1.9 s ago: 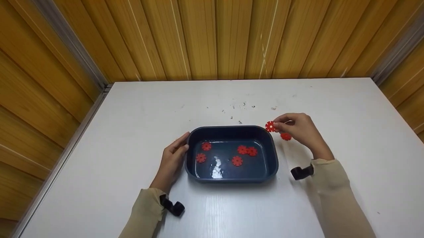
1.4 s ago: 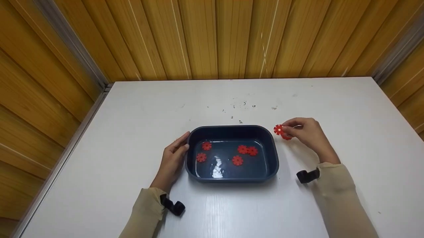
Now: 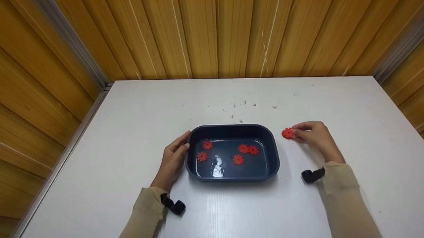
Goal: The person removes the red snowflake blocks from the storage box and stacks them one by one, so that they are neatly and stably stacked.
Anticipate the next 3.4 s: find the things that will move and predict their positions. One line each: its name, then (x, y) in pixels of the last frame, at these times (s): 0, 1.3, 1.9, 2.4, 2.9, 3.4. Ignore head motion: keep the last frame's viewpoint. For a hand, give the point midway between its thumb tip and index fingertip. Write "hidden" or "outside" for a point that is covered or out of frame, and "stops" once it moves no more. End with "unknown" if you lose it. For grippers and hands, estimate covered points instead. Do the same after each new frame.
right hand: (296, 133) (297, 134) (297, 134) (296, 130) (291, 124) (280, 120)

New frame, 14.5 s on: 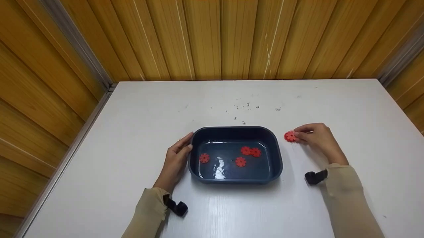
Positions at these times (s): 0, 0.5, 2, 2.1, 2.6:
right hand: (298, 135) (298, 135) (299, 133) (298, 132) (295, 127)

